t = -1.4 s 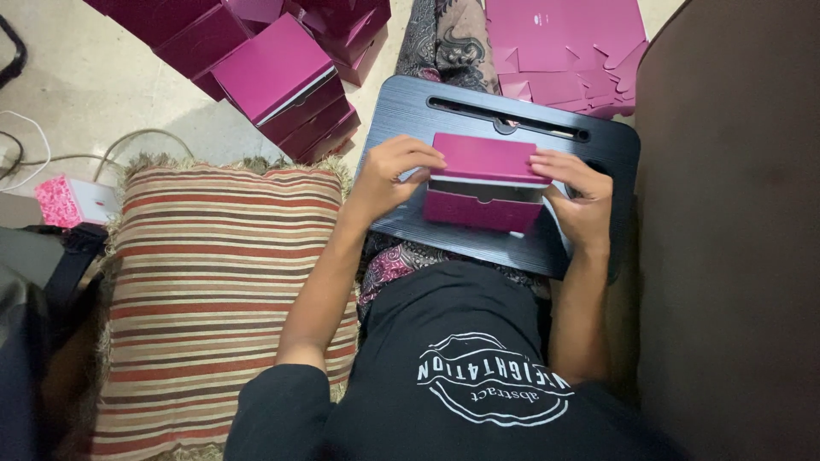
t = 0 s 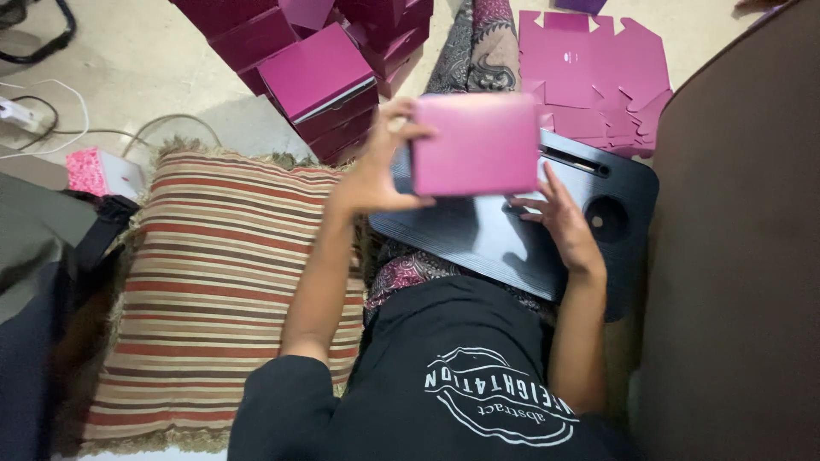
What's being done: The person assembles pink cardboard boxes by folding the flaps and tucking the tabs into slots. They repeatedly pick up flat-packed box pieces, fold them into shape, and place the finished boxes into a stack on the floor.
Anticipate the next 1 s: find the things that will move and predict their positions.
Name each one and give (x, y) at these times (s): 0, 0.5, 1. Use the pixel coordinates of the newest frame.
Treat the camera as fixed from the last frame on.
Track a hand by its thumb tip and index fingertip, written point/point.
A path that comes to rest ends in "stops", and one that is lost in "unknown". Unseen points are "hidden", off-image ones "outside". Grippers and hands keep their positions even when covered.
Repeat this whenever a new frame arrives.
pink cardboard box: (475, 145) (311, 62) (311, 62)
left hand: (437, 212)/(433, 130) (303, 101)/(249, 65) (368, 116)/(370, 109)
right hand: (564, 209)/(546, 160) (514, 210)/(513, 175) (517, 180)/(509, 155)

